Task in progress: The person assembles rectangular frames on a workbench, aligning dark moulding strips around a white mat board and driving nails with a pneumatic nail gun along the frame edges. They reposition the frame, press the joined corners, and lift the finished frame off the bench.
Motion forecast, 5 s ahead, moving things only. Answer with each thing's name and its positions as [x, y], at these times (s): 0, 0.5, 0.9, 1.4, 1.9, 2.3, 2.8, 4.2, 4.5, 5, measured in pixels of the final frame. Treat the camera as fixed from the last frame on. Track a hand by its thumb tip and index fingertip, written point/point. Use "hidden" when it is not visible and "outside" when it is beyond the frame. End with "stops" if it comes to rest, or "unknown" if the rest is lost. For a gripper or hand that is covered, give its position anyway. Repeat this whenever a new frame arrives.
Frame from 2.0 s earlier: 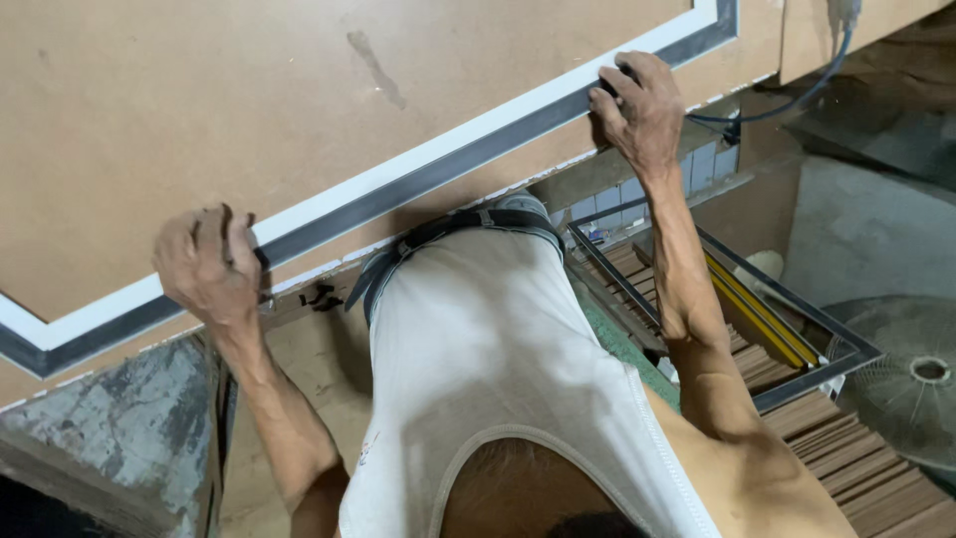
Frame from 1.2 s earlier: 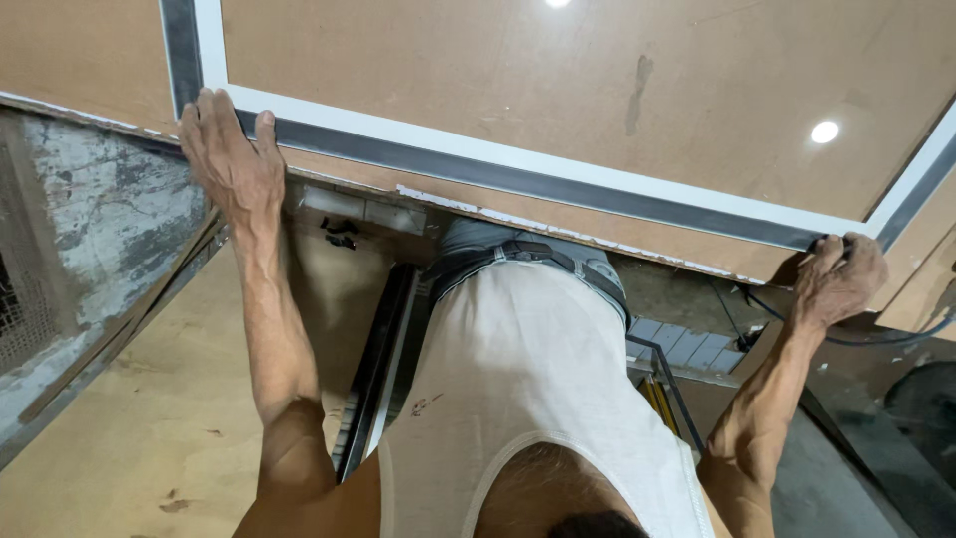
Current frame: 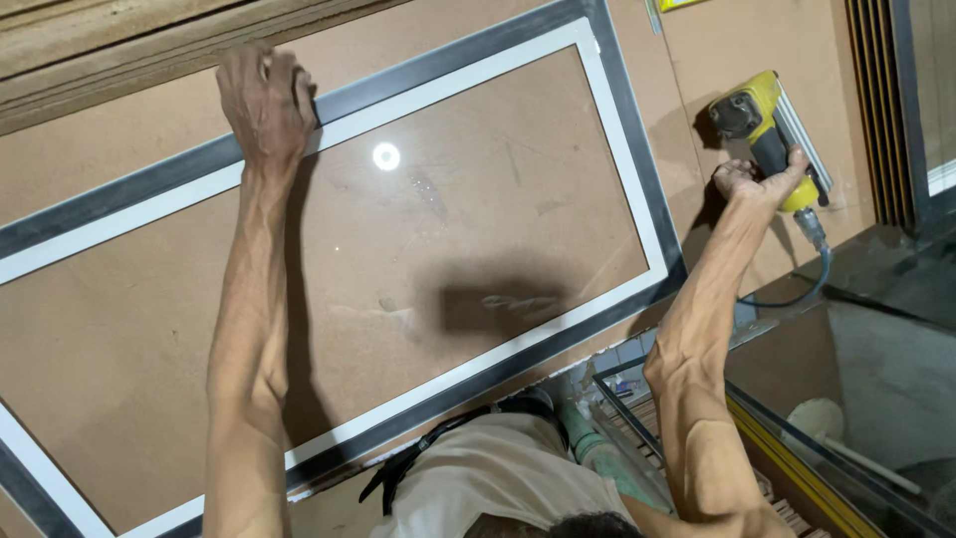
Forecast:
yellow pneumatic nail gun: [768, 138] [766, 140] [662, 146] [672, 167] [613, 106] [595, 92] [589, 76] [472, 111] stops
long wooden strip: hidden hidden [324, 120] [330, 127] [305, 143] [306, 140] [291, 147] [263, 150] [272, 149] [282, 148]
right hand: [802, 147]/[778, 153] [779, 156]/[786, 160] [668, 166]/[677, 169] [674, 196]/[681, 191] [617, 118]/[623, 122] [597, 97]/[602, 90] [585, 87]/[592, 81] [474, 129]/[483, 116] stops

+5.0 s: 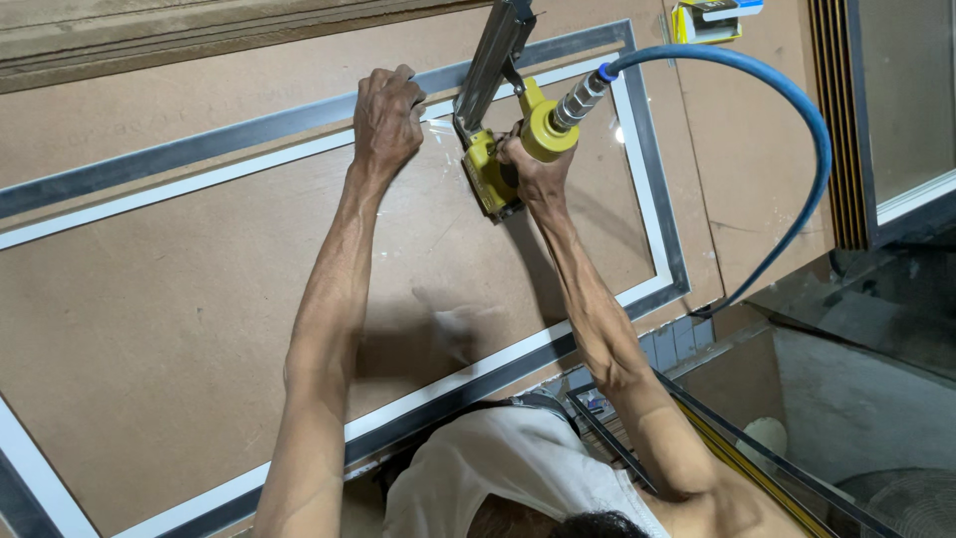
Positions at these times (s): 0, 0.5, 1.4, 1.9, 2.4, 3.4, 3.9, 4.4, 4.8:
yellow pneumatic nail gun: [508, 123] [439, 155] [385, 172] [298, 207] [167, 228] [239, 228] [183, 232] [156, 210] [173, 206]
long wooden strip: [306, 139] [312, 121] [335, 137] [337, 120] [347, 125] [367, 111] [340, 106] [341, 92] [341, 92]
left hand: [418, 105]/[420, 100] [303, 139]/[302, 128] [300, 146]/[301, 140] [138, 182]/[134, 166] [75, 200]/[82, 197] [100, 179]/[108, 159] [101, 154]/[110, 135] outside outside
right hand: [509, 139]/[517, 127] [438, 171]/[444, 163] [384, 187]/[394, 176] [299, 230]/[303, 223] [168, 248]/[175, 241] [248, 251]/[250, 244] [178, 235]/[187, 225] [166, 237]/[173, 219] [185, 232]/[188, 213]

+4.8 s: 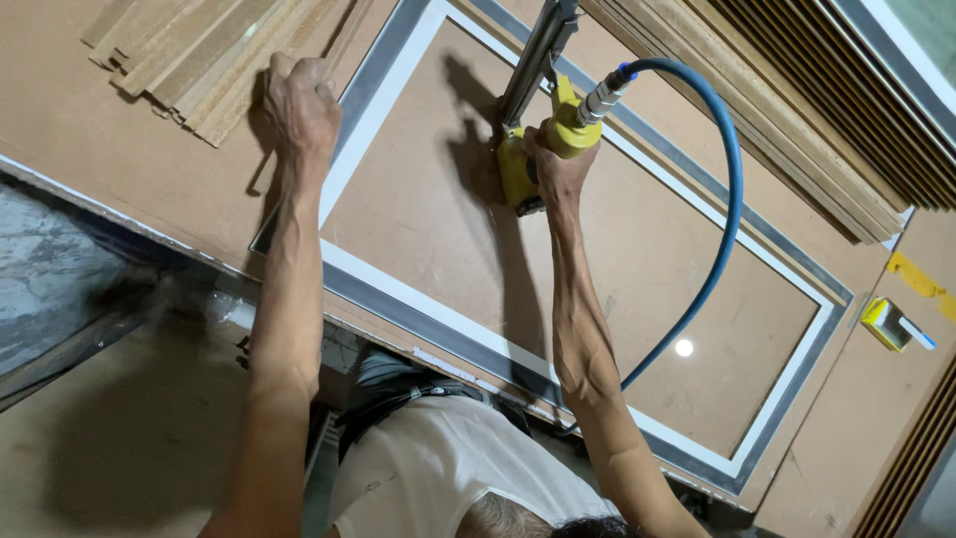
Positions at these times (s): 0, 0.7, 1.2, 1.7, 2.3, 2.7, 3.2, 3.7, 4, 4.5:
yellow pneumatic nail gun: [545, 117] [548, 123] [539, 87] [542, 82] [537, 81] [535, 82] [496, 43] [499, 46] [485, 74] [456, 101]
short wooden strip: [311, 90] [368, 116] [360, 148] [355, 151] [368, 136] [372, 139] [368, 133] [372, 137] [367, 142] [372, 148]
left hand: [326, 90]/[321, 64] [371, 126]/[369, 116] [375, 133]/[372, 123] [376, 132]/[369, 114] [376, 137]/[369, 127] [377, 142]/[370, 130] [378, 145]/[372, 131] [379, 148]/[371, 133] [382, 147]/[376, 133] [388, 152]/[381, 132]
right hand: [528, 134]/[546, 128] [549, 149]/[562, 134] [555, 99]/[557, 84] [560, 96]/[561, 85] [549, 108]/[554, 101] [549, 109]/[552, 101] [513, 68]/[516, 58] [515, 68]/[516, 56] [508, 113]/[506, 103] [488, 141]/[489, 132]

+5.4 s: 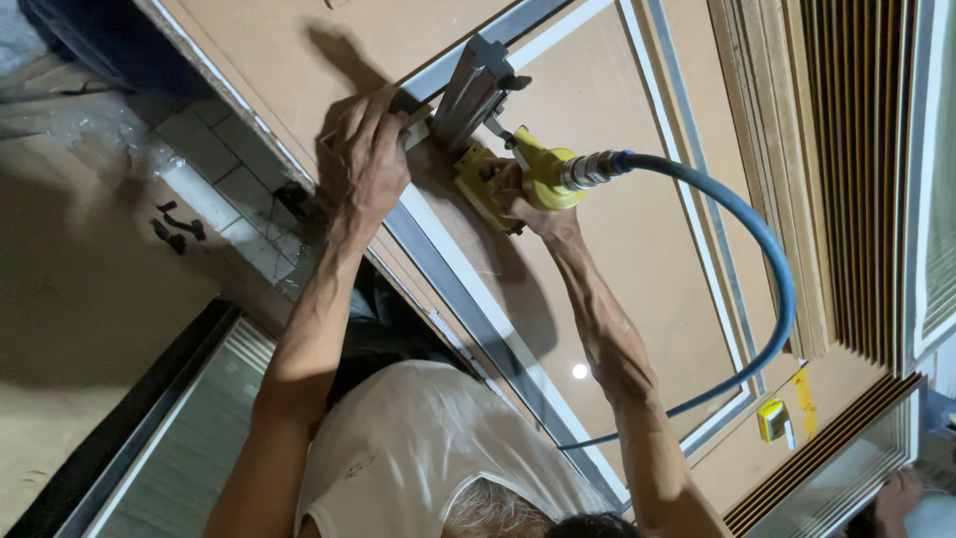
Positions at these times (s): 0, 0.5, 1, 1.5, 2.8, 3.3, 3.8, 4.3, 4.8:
dark picture frame with white mat and glass: [568, 247] [568, 247] [574, 247] [576, 271] [626, 250] [867, 512] [631, 297] [576, 292] [597, 281]
yellow pneumatic nail gun: [508, 146] [505, 147] [553, 222] [662, 490] [697, 520] stops
long wooden strip: [695, 187] [695, 187] [695, 187] [695, 187] [821, 349] outside [514, 363] [466, 361] [450, 345]
short wooden strip: [456, 87] [448, 90] [461, 81] hidden hidden hidden [762, 500] [700, 464] [699, 458]
left hand: [401, 128]/[396, 120] [413, 114]/[405, 114] [389, 132]/[391, 117] [382, 149]/[372, 141] [520, 375]/[517, 378] unknown
right hand: [502, 192]/[511, 191] [508, 186]/[511, 186] [548, 266]/[557, 267] [674, 519]/[667, 518] unknown

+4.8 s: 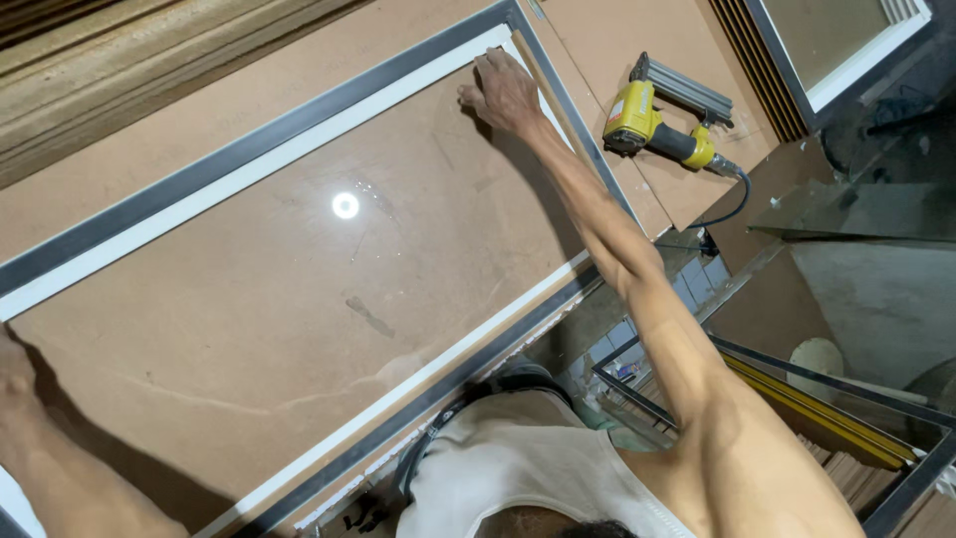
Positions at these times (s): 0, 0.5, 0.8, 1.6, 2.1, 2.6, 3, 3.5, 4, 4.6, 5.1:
dark picture frame with white mat and glass: [299, 284] [324, 279] stops
yellow pneumatic nail gun: [666, 120] [666, 120] [666, 120] [673, 92] [661, 88] [642, 103] [640, 97] [641, 98] [641, 98] [663, 82] [658, 92]
long wooden strip: [411, 400] [434, 391] stops
long wooden strip: hidden hidden [153, 95] [235, 141] [269, 158] [234, 162] [234, 156] [237, 160] [239, 161] [286, 149] [314, 138]
left hand: [77, 336]/[46, 333] [49, 274]/[26, 263] [166, 114]/[152, 96] [233, 162]/[232, 144] [271, 169]/[275, 152] [281, 140]/[278, 122] [268, 133]/[282, 117] [268, 138]/[280, 123] [280, 141]/[283, 127] [388, 106]/[385, 88] [384, 100]/[391, 84]
right hand: [448, 82]/[473, 55] [476, 62]/[488, 36] [700, 154]/[687, 158] [674, 87]/[686, 83] [661, 78]/[672, 73] [657, 62]/[672, 54] [663, 63]/[678, 61] [668, 63]/[677, 59] [662, 62]/[677, 61] [667, 82]/[678, 78] [660, 96]/[666, 95]

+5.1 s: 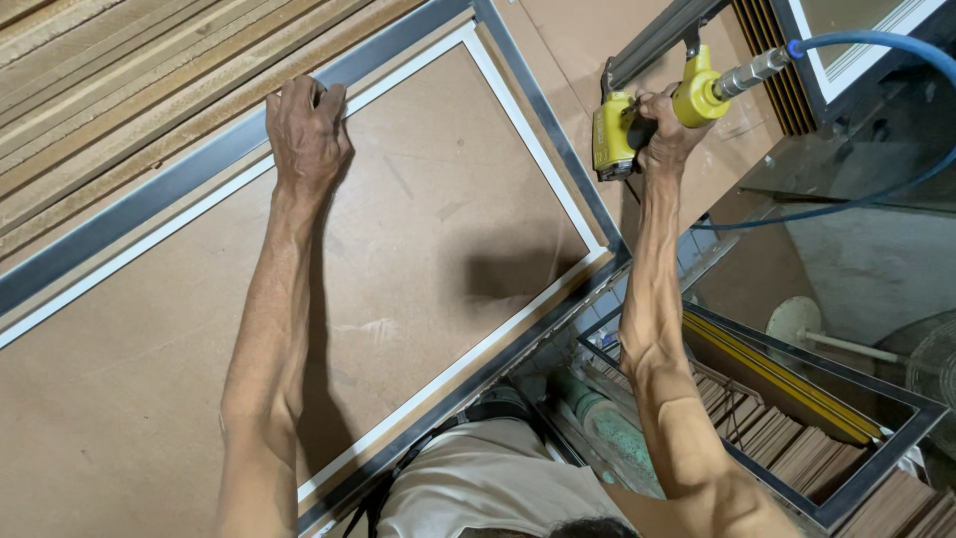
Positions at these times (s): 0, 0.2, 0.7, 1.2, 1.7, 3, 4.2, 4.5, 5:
yellow pneumatic nail gun: [657, 97] [654, 92] [495, 71] [494, 80] [474, 99] [374, 173] [256, 237] [245, 255] [120, 355]
long wooden strip: [251, 161] [246, 166] [239, 173] [252, 170] [249, 167] [207, 184] [154, 232] [161, 219] [113, 243]
left hand: [332, 107]/[340, 89] [339, 106]/[340, 90] [352, 100]/[347, 87] [361, 101]/[355, 89] [362, 96]/[355, 85] [286, 155]/[265, 137] [182, 211]/[175, 206] [150, 230]/[136, 224] outside
right hand: [659, 97]/[665, 95] [657, 102]/[664, 103] [506, 75]/[509, 67] [506, 87]/[508, 86] [489, 124]/[487, 122] [390, 197]/[388, 181] [273, 246]/[274, 236] [268, 272]/[269, 260] [140, 368]/[139, 361]

